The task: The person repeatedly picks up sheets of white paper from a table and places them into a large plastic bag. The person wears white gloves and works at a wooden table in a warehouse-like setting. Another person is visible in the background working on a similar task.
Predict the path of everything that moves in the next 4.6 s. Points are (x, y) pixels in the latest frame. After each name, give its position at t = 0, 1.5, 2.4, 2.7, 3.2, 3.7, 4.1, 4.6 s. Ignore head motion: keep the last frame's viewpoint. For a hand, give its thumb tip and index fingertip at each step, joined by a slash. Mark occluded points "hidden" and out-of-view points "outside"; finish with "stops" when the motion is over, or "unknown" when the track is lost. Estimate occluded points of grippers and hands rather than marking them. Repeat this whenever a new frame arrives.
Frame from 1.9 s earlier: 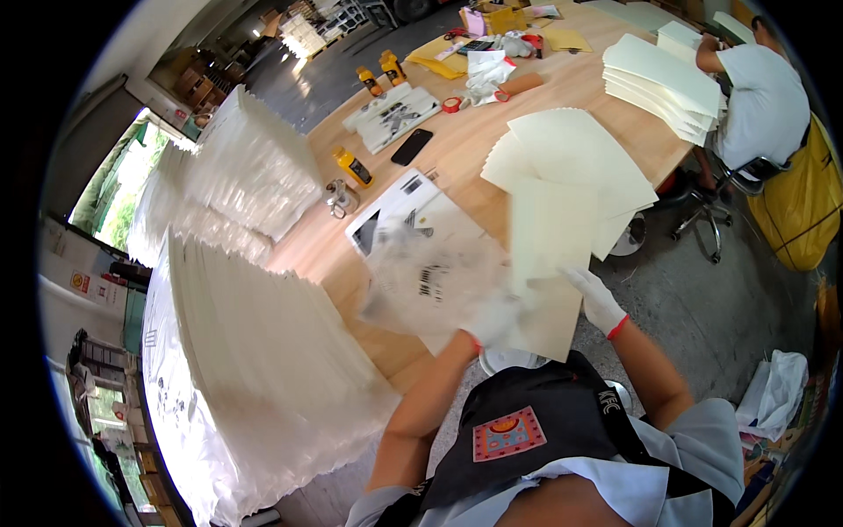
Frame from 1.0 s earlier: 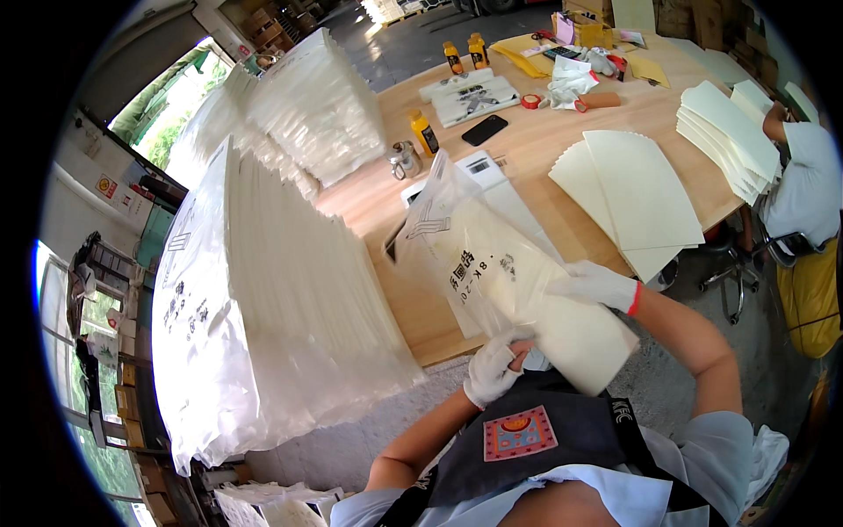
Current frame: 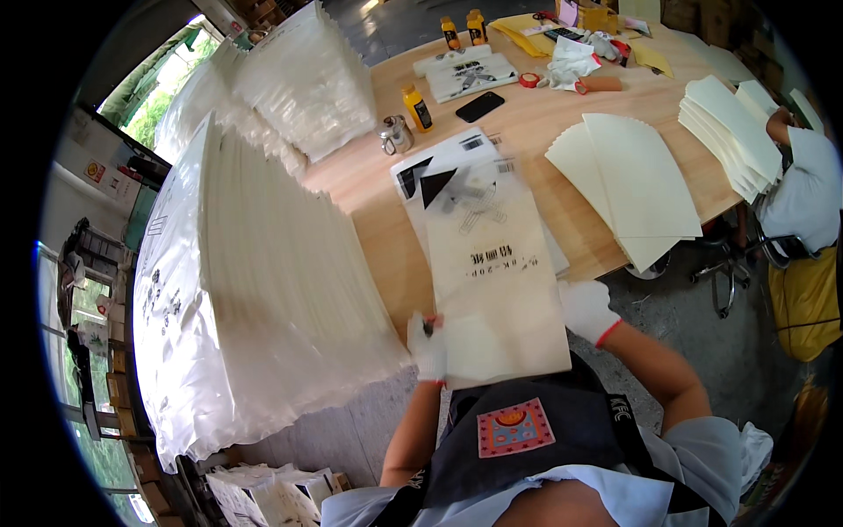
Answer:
clear printed plastic bag: (490, 263) (213, 294) (161, 266) stops
bundle of cream paper sheets: (495, 283) (208, 266) hidden hidden hidden hidden hidden hidden
clear printed plastic bag: (445, 158) (445, 158) (445, 158) (476, 222) (486, 223) (548, 243) (487, 224) (495, 234)
left hand: (442, 321)/(436, 327) (179, 449)/(142, 433) (498, 274)/(492, 271) (492, 261)/(491, 265) (452, 203)/(454, 194) (583, 337)/(605, 328) (529, 264)/(535, 258) (562, 274)/(565, 270)
right hand: (563, 300)/(570, 299) (395, 232)/(374, 238) (505, 347)/(513, 350) (521, 311)/(521, 319) (538, 268)/(541, 273) (514, 281)/(511, 276) (597, 251)/(595, 237) (624, 226)/(622, 219)

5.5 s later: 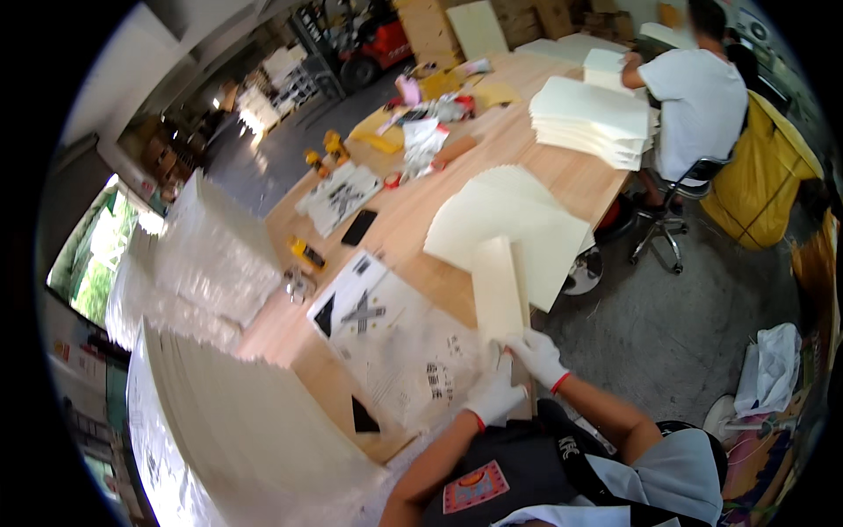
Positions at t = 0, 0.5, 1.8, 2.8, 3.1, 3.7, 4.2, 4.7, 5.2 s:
clear printed plastic bag: (419, 379) (346, 396) hidden (396, 347) (406, 371) (428, 402) (430, 370) (416, 376) (164, 460)
bundle of cream paper sheets: (501, 303) (436, 374) hidden (426, 371) (424, 379) (429, 402) (420, 359) (406, 366) (138, 443)
left hand: (519, 380)/(499, 342) (416, 386)/(401, 343) (515, 374)/(527, 357) (411, 371)/(415, 359) (451, 424)/(442, 404) (454, 495)/(446, 496) (438, 476)/(435, 476) (397, 420)/(400, 428) unknown
right hand: (513, 340)/(511, 336) (489, 364)/(498, 355) (477, 369)/(476, 365) (427, 396)/(419, 384) (475, 363)/(477, 348) (542, 435)/(552, 430) (552, 389)/(560, 387) (505, 374)/(497, 375) (226, 375)/(232, 380)

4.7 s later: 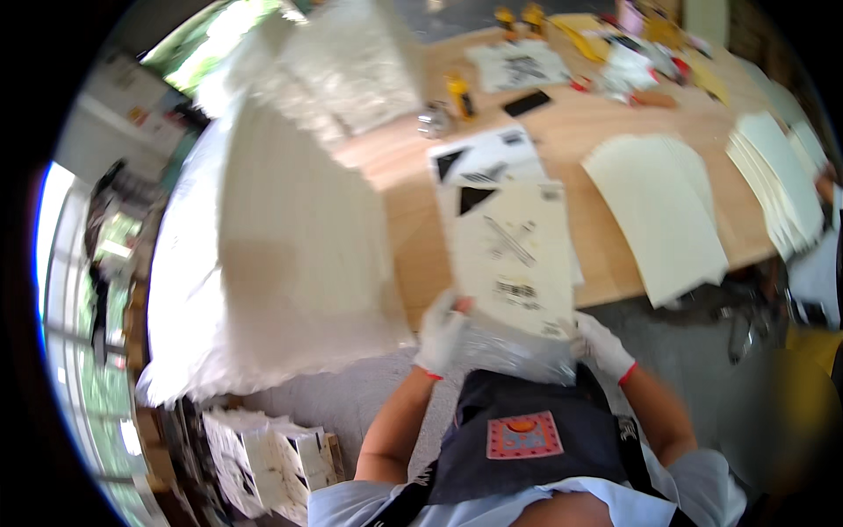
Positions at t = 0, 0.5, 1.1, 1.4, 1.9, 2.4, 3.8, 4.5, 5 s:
clear printed plastic bag: (514, 274) (197, 238) (200, 233) (183, 226) stops
bundle of cream paper sheets: (514, 260) (175, 205) (197, 213) hidden hidden hidden hidden hidden hidden
clear printed plastic bag: (490, 165) (490, 165) (490, 165) (490, 165) (490, 165) (516, 222) (538, 239) (525, 241) (520, 287)
bundle of cream paper sheets: (655, 217) (655, 217) (655, 217) (655, 217) (655, 217) (655, 217) (663, 218) (612, 284) (627, 283)
left hand: (468, 304)/(465, 312) (98, 363)/(114, 346) (163, 321)/(166, 289) (265, 332)/(247, 329) (504, 297)/(502, 281) (515, 253)/(512, 260) (562, 276)/(567, 269) (566, 276)/(573, 270) (596, 305)/(602, 274)
right hand: (580, 328)/(570, 323) (341, 166)/(340, 176) (209, 213)/(222, 179) (313, 351)/(290, 331) (547, 361)/(548, 354) (557, 325)/(555, 320) (652, 307)/(653, 288) (650, 325)/(648, 312) (634, 311)/(633, 302)

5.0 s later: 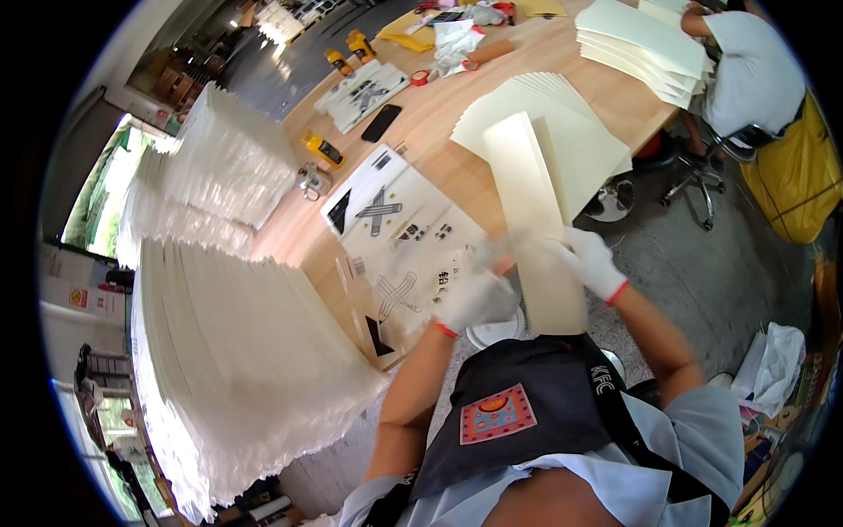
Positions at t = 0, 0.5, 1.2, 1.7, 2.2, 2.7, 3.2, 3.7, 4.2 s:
clear printed plastic bag: (415, 290) (389, 274) (402, 275) (434, 288) (441, 266) (437, 271) (208, 360) (150, 418) (141, 377)
bundle of cream paper sheets: (537, 224) (477, 271) (431, 290) (446, 300) (435, 254) (431, 257) (206, 312) (149, 365) hidden
left hand: (506, 262)/(500, 232) (474, 343)/(467, 307) (466, 310)/(471, 296) (437, 386)/(436, 393) (456, 385)/(451, 387) (417, 340)/(421, 345) (214, 483)/(210, 483) (205, 492)/(198, 483) (445, 287)/(435, 284)
right hand: (550, 245)/(548, 236) (499, 273)/(505, 264) (476, 273)/(471, 246) (544, 313)/(556, 307) (559, 310)/(569, 310) (544, 316)/(548, 322) (331, 279)/(317, 281) (179, 368)/(223, 363) (504, 331)/(513, 334)

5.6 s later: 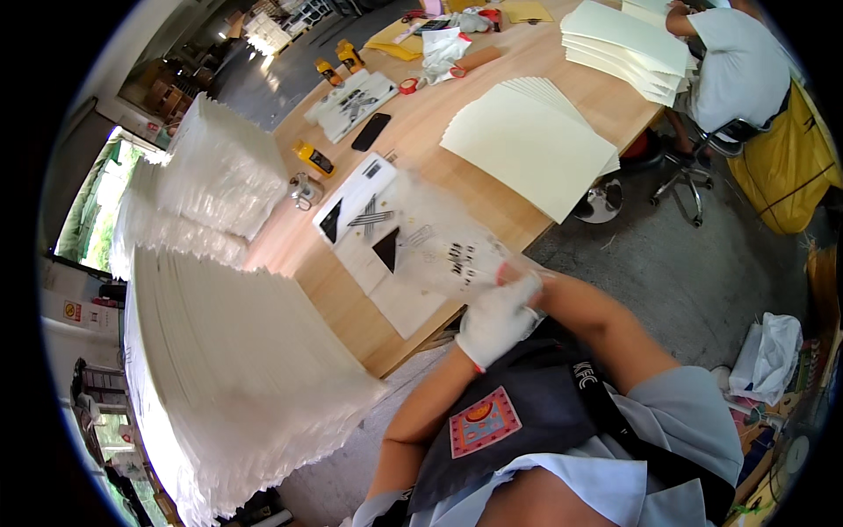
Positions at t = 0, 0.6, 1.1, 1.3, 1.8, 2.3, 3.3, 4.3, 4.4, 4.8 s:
clear printed plastic bag: (448, 250) (428, 231) (404, 249) (437, 258) (383, 240) (404, 227) (438, 280) (406, 271) (357, 277) (128, 429)
bundle of cream paper sheets: (529, 152) (532, 145) (516, 233) (524, 220) (461, 259) (435, 236) (445, 285) (398, 259) (341, 262) (123, 393)
left hand: (527, 300)/(540, 282) (512, 245)/(514, 232) (476, 276)/(472, 244) (543, 303)/(526, 257) (370, 239)/(370, 207) (494, 276)/(512, 250) (445, 367)/(439, 373) (396, 319)/(390, 319) (369, 362)/(354, 368) (146, 502)/(153, 504)
right hand: (460, 267)/(466, 263) (565, 209)/(560, 202) (556, 229)/(538, 233) (531, 242)/(528, 241) (529, 274)/(536, 266) (464, 267)/(455, 251) (533, 312)/(541, 313) (481, 289)/(465, 292) (451, 291)/(435, 291) (152, 365)/(190, 369)

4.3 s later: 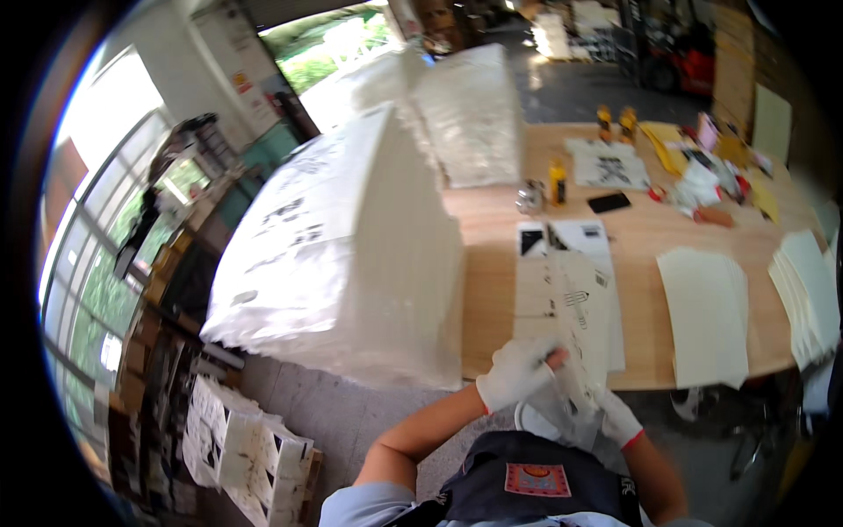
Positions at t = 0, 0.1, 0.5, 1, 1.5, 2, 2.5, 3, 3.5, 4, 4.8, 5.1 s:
clear printed plastic bag: (577, 329) (557, 303) (262, 208) (340, 202) stops
bundle of cream paper sheets: (580, 316) (556, 283) (279, 177) hidden hidden hidden hidden hidden hidden hidden hidden hidden
clear printed plastic bag: (553, 263) (553, 263) (553, 263) (553, 263) (589, 307) (600, 302) (638, 341) (630, 316) (625, 320) (637, 343) (607, 319) (605, 312)
bundle of cream paper sheets: (705, 316) (705, 316) (705, 316) (705, 316) (705, 316) (705, 316) (705, 316) (707, 323) (670, 365) (667, 371) (593, 358) (588, 332)
left hand: (556, 356)/(548, 351) (543, 372)/(526, 365) (186, 251)/(191, 259) (496, 387)/(492, 375) (570, 347)/(567, 348) (566, 274)/(568, 267) (627, 404)/(639, 400) (605, 361)/(610, 357) (634, 362)/(640, 359) (621, 429)/(640, 396) (566, 412)/(583, 404) (616, 378)/(635, 369)
right hand: (600, 388)/(584, 378) (587, 370)/(573, 359) (362, 194)/(384, 231) (544, 394)/(539, 407) (588, 414)/(576, 424) (592, 346)/(598, 344) (585, 349)/(594, 339) (682, 390)/(687, 381) (624, 414)/(635, 403) (649, 392)/(650, 386) (612, 359)/(607, 354) (587, 365)/(593, 353)

